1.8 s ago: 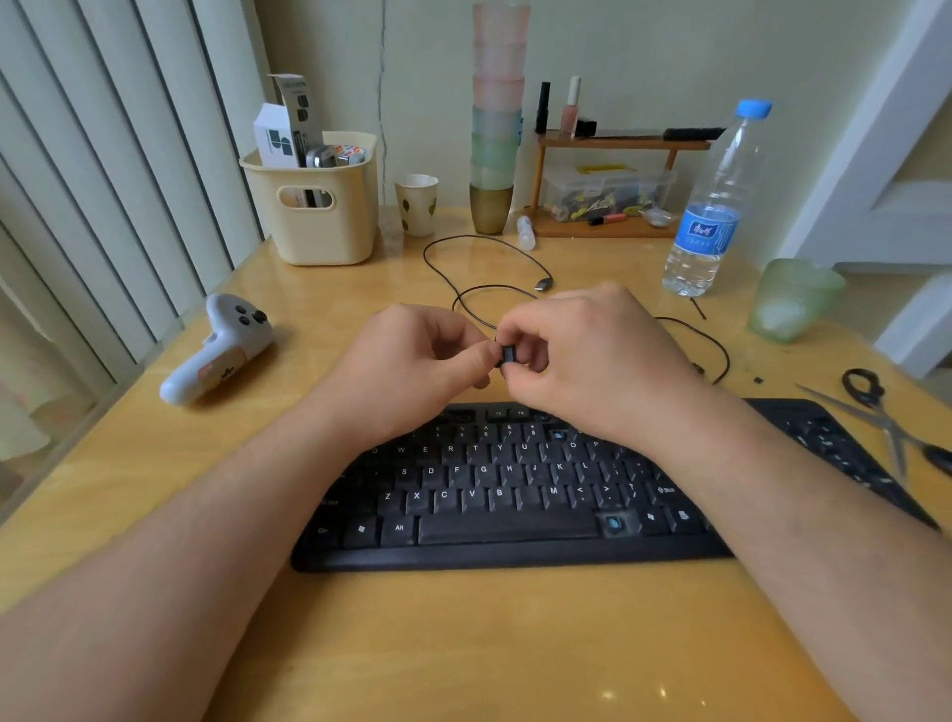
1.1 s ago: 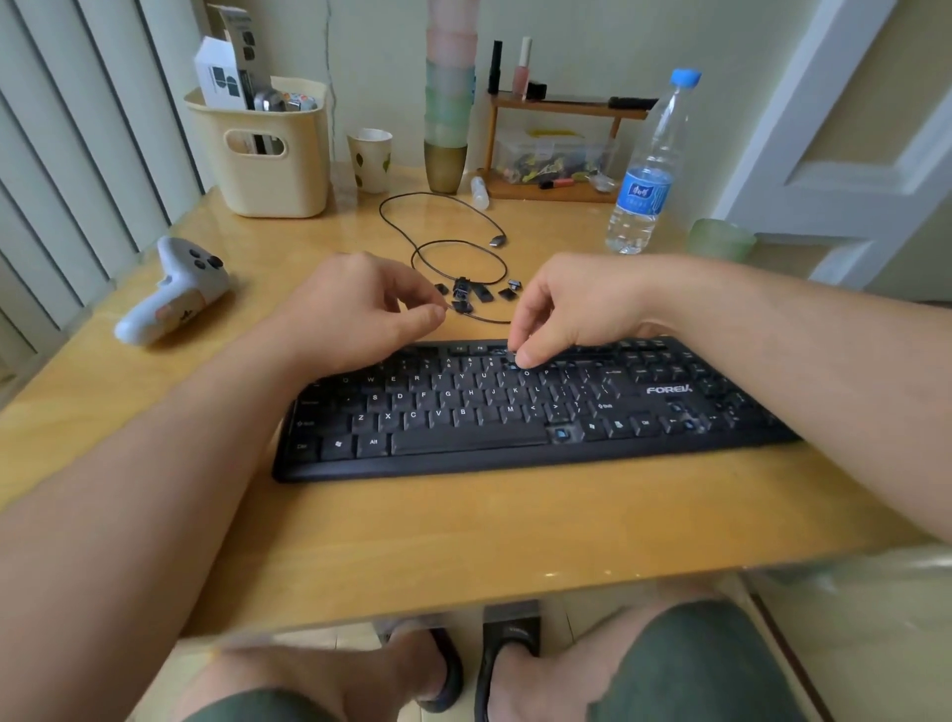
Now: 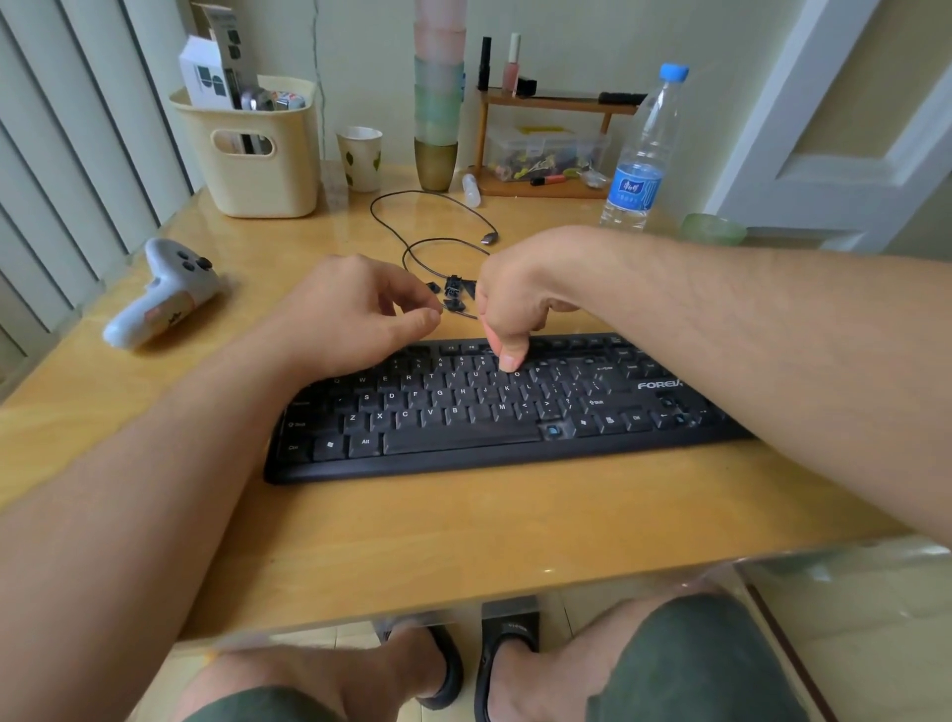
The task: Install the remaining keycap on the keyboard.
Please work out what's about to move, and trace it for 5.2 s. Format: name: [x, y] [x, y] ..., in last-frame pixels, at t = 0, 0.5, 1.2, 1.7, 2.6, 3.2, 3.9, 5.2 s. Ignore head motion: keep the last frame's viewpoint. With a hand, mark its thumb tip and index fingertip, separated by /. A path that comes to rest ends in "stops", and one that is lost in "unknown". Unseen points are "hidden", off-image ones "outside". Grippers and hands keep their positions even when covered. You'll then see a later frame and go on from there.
black arrow keycap: [504, 282] [504, 282] [511, 281] [515, 280] [499, 272] [499, 287] [716, 392] [680, 345]
left hand: [435, 309]/[436, 307] [435, 313]/[438, 312] [450, 293]/[453, 297] [486, 269]/[490, 276] [482, 272]/[490, 297] [483, 283]/[482, 306] [628, 379]/[631, 367] [641, 375]/[654, 362]
right hand: [499, 362]/[499, 350] [504, 360]/[534, 337] [520, 283]/[494, 278] [518, 291]/[497, 282] [479, 301]/[470, 215] [497, 306]/[483, 287] [707, 409]/[699, 395] [674, 359]/[669, 337]

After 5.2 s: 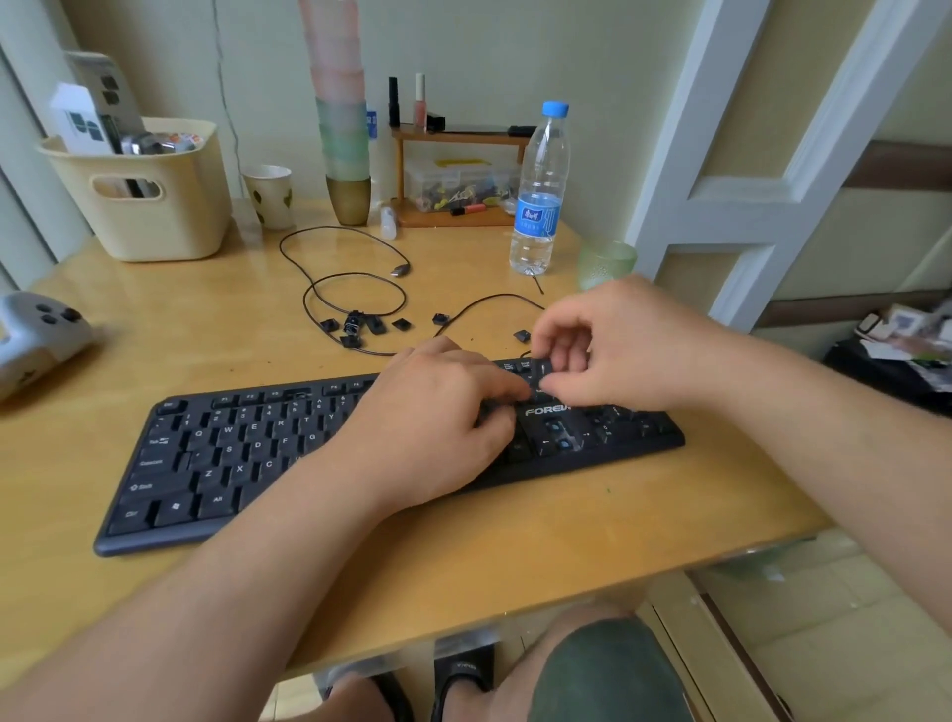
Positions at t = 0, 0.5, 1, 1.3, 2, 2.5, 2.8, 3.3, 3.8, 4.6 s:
black arrow keycap: [541, 372] [521, 343] [526, 345] [527, 352] [555, 421] [556, 430] stops
left hand: [508, 404]/[530, 389] [506, 338]/[516, 375] [508, 346]/[515, 367] [517, 348]/[518, 372] [499, 389]/[530, 368] [508, 422]/[543, 415] [506, 426]/[544, 420] stops
right hand: [548, 385]/[539, 364] [526, 369]/[518, 322] [519, 375]/[527, 345] [535, 357]/[523, 335] [553, 430]/[549, 422] [557, 442]/[548, 429] [561, 445]/[553, 436] [560, 431]/[560, 436] [557, 436]/[568, 420] [561, 448]/[565, 436]

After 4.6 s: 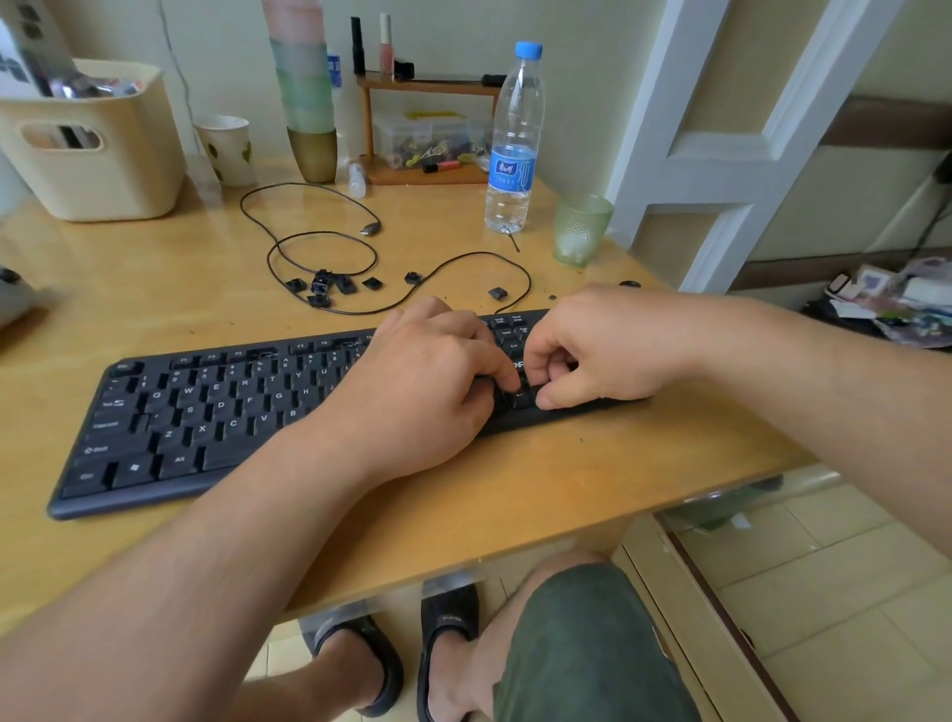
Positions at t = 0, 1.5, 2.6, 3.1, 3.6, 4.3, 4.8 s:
black arrow keycap: [535, 392] [532, 391] [536, 394] [557, 402] [557, 402] hidden hidden
black number keycap: [412, 277] [412, 277] [412, 277] [414, 273] [400, 255] [373, 221] [376, 221]
left hand: [485, 382]/[520, 379] [486, 382]/[519, 381] [499, 386]/[525, 382] [366, 297]/[381, 299] [354, 285]/[373, 281] [373, 238]/[358, 228] [363, 233]/[367, 221]
right hand: [535, 400]/[540, 389] [529, 381]/[534, 384] [529, 391]/[559, 370] [431, 264]/[414, 263] [392, 250]/[373, 245] [387, 233]/[377, 211] [383, 233]/[367, 205]

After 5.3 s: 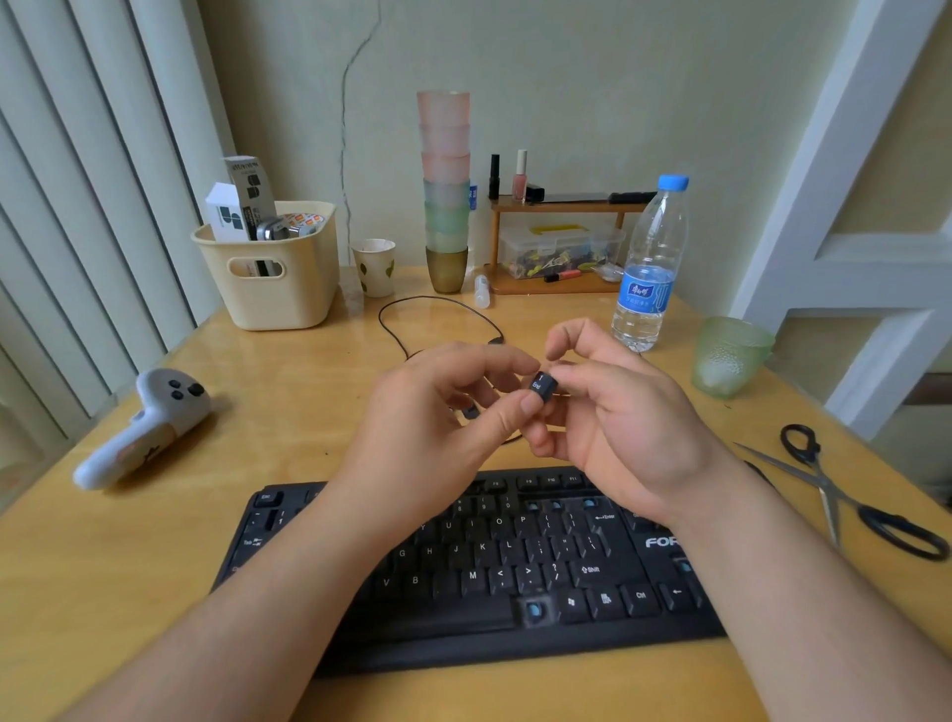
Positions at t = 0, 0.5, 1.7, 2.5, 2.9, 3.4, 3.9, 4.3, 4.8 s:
black number keycap: [543, 386] [528, 388] [494, 443] [804, 567] [760, 560] stops
left hand: [535, 400]/[537, 367] [527, 401]/[529, 372] [401, 375]/[403, 361] [686, 526]/[739, 526] [670, 544]/[724, 540] [705, 563]/[753, 545] [692, 561]/[763, 536] [691, 563]/[764, 538] [698, 565]/[772, 538]
right hand: [546, 373]/[549, 364] [535, 368]/[541, 365] [498, 456]/[490, 439] [785, 579]/[780, 553] [750, 572]/[737, 542] [746, 566]/[737, 540] [735, 548]/[739, 541] [735, 548]/[744, 543] [736, 547]/[745, 550]

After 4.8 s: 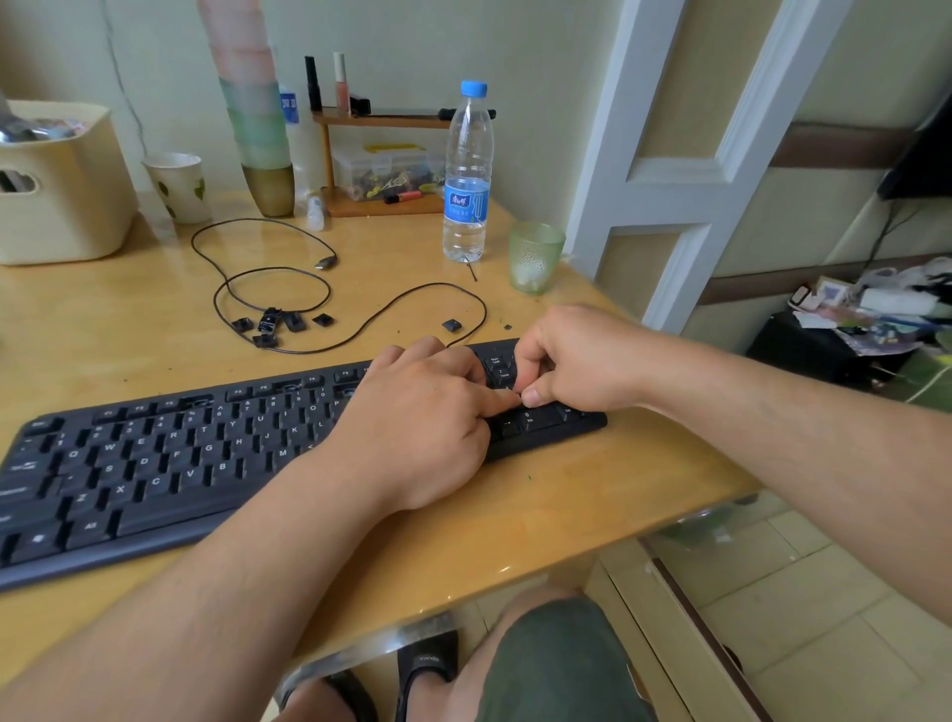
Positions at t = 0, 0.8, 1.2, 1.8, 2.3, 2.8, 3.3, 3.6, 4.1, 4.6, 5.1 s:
left hand: [473, 405]/[536, 380] [471, 401]/[525, 379] [470, 400]/[525, 384] [470, 403]/[527, 381] [436, 391]/[494, 386] [442, 397]/[503, 386] [457, 402]/[517, 382] [476, 412]/[531, 396] [456, 403]/[514, 391] stops
right hand: [521, 398]/[525, 397] [524, 397]/[523, 399] [521, 395]/[520, 399] [529, 389]/[517, 393] [528, 393]/[517, 395] [527, 406]/[529, 405] [542, 382]/[534, 397] [519, 394]/[528, 394] [520, 400]/[516, 397] [518, 388]/[538, 376] [491, 349]/[496, 344]

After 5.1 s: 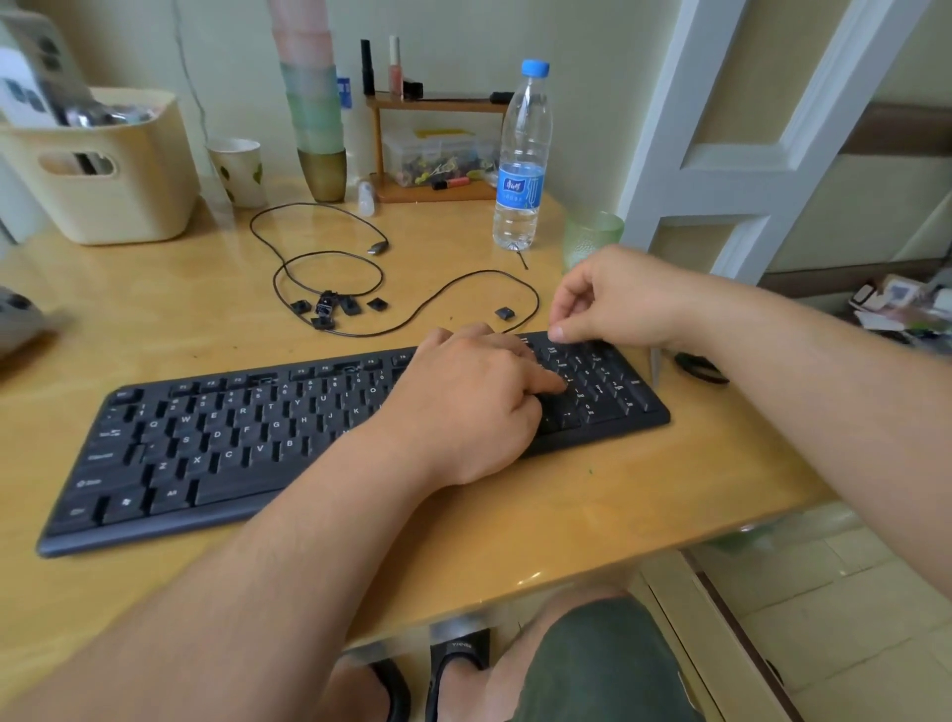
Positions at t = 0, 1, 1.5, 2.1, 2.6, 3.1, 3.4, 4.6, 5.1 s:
black up-arrow keycap: [378, 304] [350, 278] [361, 258] [360, 263] [422, 284] [445, 304] [454, 318] [538, 397] [530, 400]
left hand: [525, 389]/[570, 379] [324, 290]/[339, 281] [370, 285]/[343, 265] [359, 276]/[357, 259] [407, 292]/[400, 271] [429, 325]/[420, 263] [454, 327]/[443, 277] [456, 391]/[499, 375] [457, 397]/[502, 383]
right hand: [549, 338]/[554, 333] [357, 272]/[345, 273] [380, 264]/[362, 247] [380, 276]/[370, 254] [433, 290]/[404, 276] [458, 326]/[436, 300] [470, 335]/[449, 312] [537, 406]/[533, 395] [534, 404]/[535, 403]

